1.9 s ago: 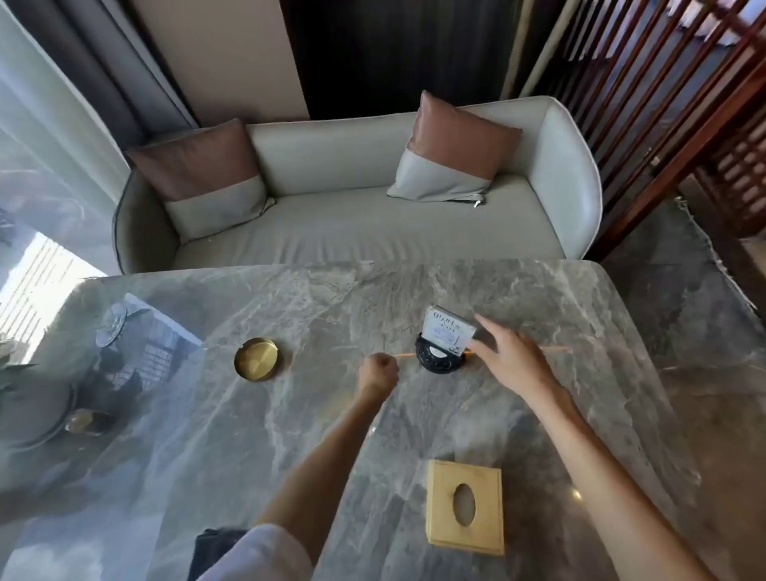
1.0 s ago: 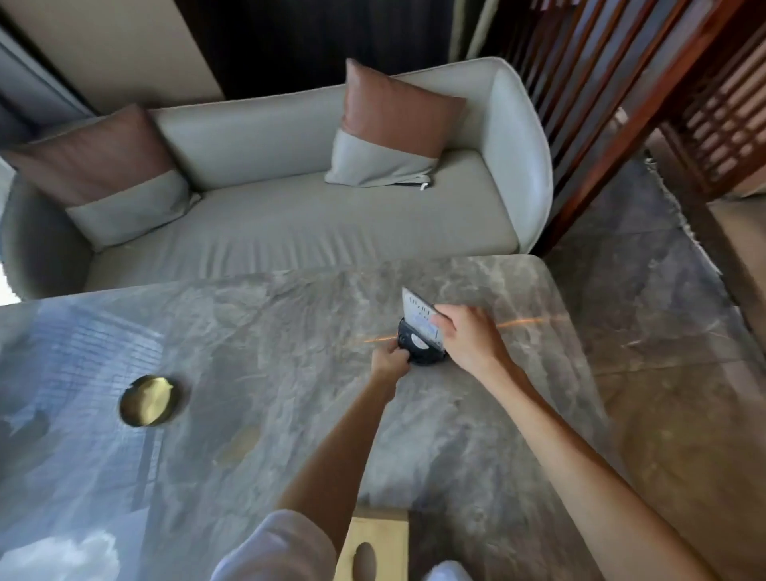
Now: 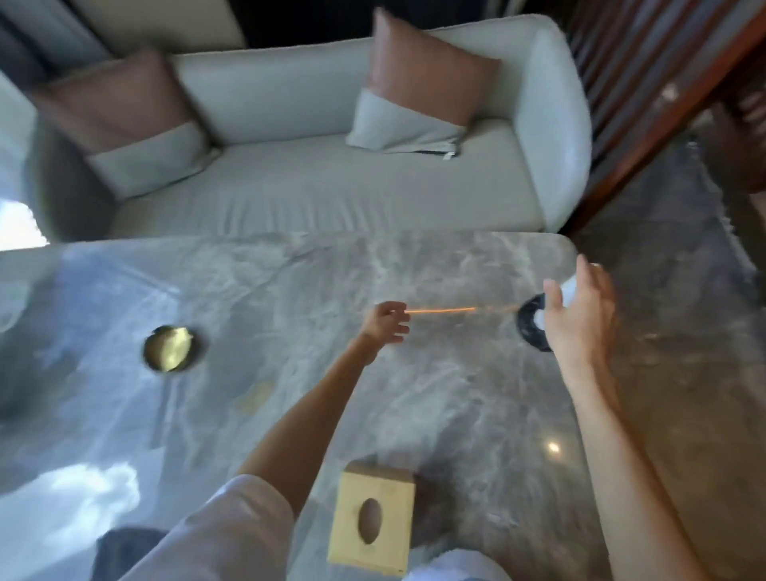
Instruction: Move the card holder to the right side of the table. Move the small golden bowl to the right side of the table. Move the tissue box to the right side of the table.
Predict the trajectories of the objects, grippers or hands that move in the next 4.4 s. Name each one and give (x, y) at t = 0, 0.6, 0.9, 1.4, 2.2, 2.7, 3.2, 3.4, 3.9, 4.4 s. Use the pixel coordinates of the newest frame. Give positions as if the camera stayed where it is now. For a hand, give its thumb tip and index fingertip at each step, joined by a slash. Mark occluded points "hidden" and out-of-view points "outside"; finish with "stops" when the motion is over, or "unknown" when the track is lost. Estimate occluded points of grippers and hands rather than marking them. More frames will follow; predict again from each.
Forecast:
small golden bowl: (169, 349) (169, 349) (166, 351) (212, 345) (524, 435) stops
yellow tissue box: (372, 519) (372, 519) (372, 519) (372, 519) (372, 519) (372, 519) (385, 510) (449, 510) (501, 520) (506, 512)
left hand: (402, 314)/(408, 309) (112, 365)/(119, 359) (127, 354)/(134, 358) (170, 360)/(188, 345) (504, 430)/(512, 423) (394, 421)/(398, 408) (354, 541)/(364, 497) (425, 538)/(431, 495) (495, 552)/(487, 506) (299, 499)/(301, 508)
right hand: (553, 282)/(582, 263) (200, 335)/(208, 333) (181, 347)/(189, 340) (227, 343)/(230, 330) (550, 447)/(542, 436) (528, 476)/(530, 462) (395, 540)/(400, 520) (463, 554)/(465, 538) (538, 575)/(537, 559) (486, 541)/(481, 538)

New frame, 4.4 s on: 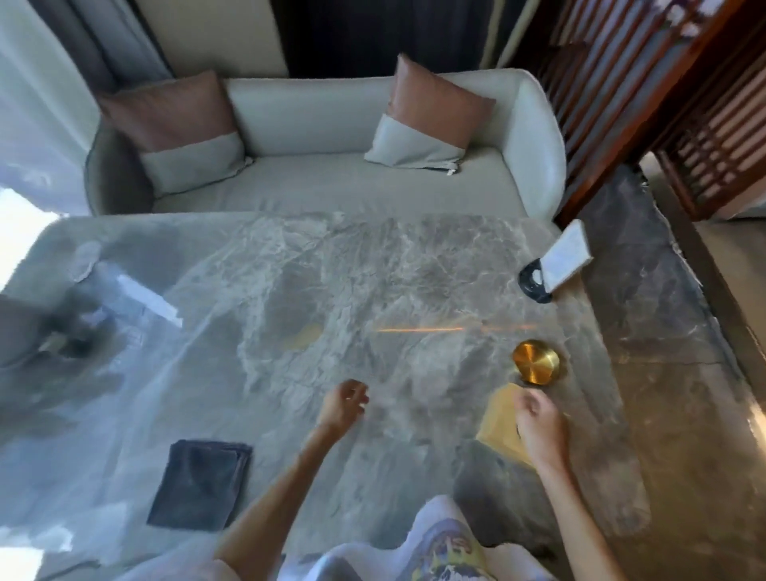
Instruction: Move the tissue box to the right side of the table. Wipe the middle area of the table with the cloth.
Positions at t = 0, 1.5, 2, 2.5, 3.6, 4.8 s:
dark gray cloth: (200, 484) (163, 478) (273, 426) (376, 377) (288, 335) (293, 359)
left hand: (363, 390)/(366, 397) (144, 484)/(145, 483) unknown
right hand: (518, 397)/(513, 399) (168, 452)/(183, 456) unknown

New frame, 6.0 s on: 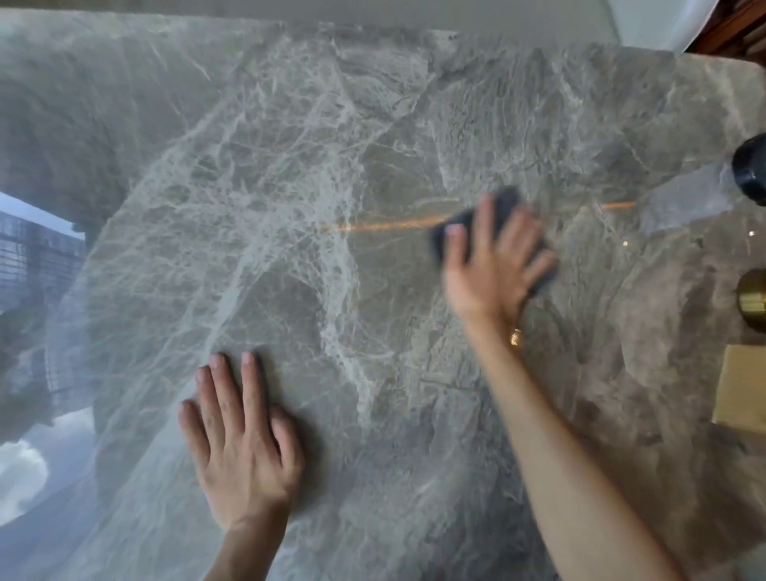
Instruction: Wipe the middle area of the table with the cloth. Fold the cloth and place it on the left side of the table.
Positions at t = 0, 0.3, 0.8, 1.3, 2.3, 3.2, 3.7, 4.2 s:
dark gray cloth: (491, 240) (532, 321) (515, 313) (565, 307) (535, 273) outside outside outside
left hand: (272, 415)/(243, 361) (272, 415)/(242, 361) (268, 411)/(241, 361) (271, 413)/(243, 360) (273, 414)/(244, 360) outside unknown
right hand: (463, 230)/(496, 202) (513, 324)/(528, 280) (491, 317)/(511, 273) (553, 295)/(581, 264) (498, 280)/(532, 236) outside unknown

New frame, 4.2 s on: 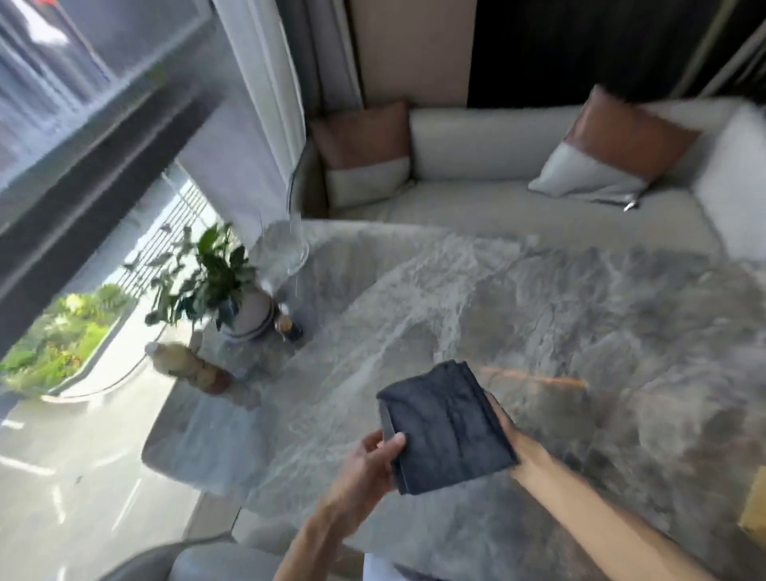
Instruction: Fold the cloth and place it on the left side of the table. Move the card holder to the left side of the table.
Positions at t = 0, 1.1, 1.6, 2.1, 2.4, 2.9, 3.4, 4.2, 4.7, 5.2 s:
dark gray cloth: (445, 428) (331, 266) (327, 288) (338, 308) (339, 318) (336, 316) (325, 307) stops
left hand: (410, 442)/(417, 437) (293, 264)/(305, 256) (298, 299)/(307, 294) (300, 322)/(311, 312) (302, 340)/(311, 320) (276, 351)/(280, 338) (274, 349)/(281, 332) (315, 329)/(313, 321) (483, 368)/(475, 359) outside
right hand: (465, 407)/(466, 406) (344, 266)/(342, 261) (342, 315)/(333, 303) (352, 342)/(343, 326) (355, 358)/(343, 337) (314, 330)/(322, 302) (302, 321)/(310, 293) (365, 310)/(368, 311) (664, 435)/(661, 431) outside

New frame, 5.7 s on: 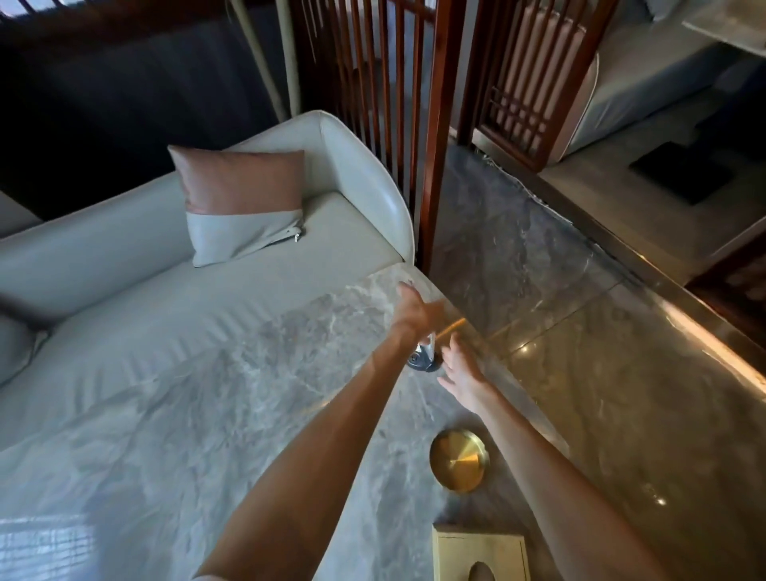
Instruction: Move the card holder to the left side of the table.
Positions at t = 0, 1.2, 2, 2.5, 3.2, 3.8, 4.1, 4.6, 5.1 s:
card holder with black base: (425, 345) outside outside outside outside outside outside outside outside
right hand: (454, 330)/(439, 344) outside outside outside outside outside outside outside outside

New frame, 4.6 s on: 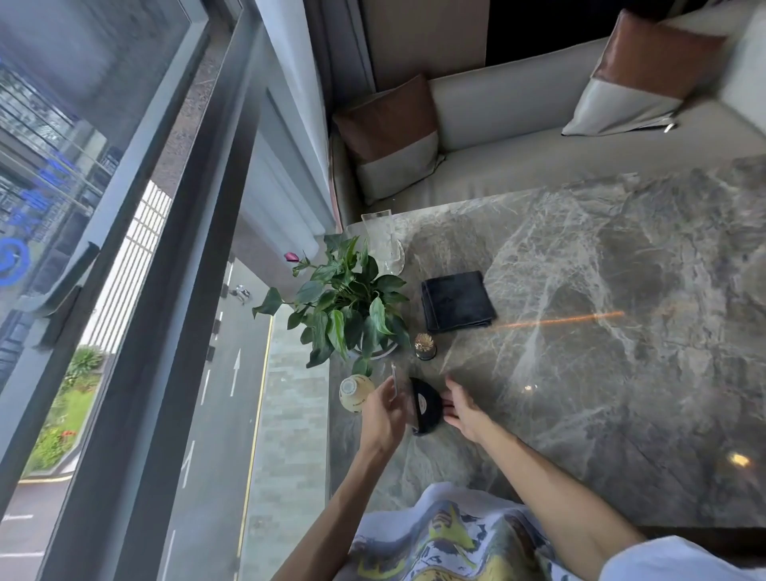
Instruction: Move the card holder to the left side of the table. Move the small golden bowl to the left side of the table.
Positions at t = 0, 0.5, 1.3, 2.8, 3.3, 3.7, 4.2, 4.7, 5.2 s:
card holder with black base: (414, 403) (419, 403) (414, 400) hidden hidden (396, 419) (396, 419) hidden hidden
small golden bowl: hidden hidden hidden outside outside outside (547, 278) (437, 236) (437, 238)
left hand: (400, 398)/(418, 389) (405, 395)/(422, 386) (412, 390)/(404, 371) outside outside outside (539, 295)/(528, 284) (428, 247)/(427, 244) (427, 243)/(424, 244)
right hand: (444, 374)/(441, 391) (445, 378)/(437, 395) (449, 376)/(447, 390) outside outside outside (564, 280)/(552, 275) (452, 237)/(447, 230) (451, 236)/(452, 231)

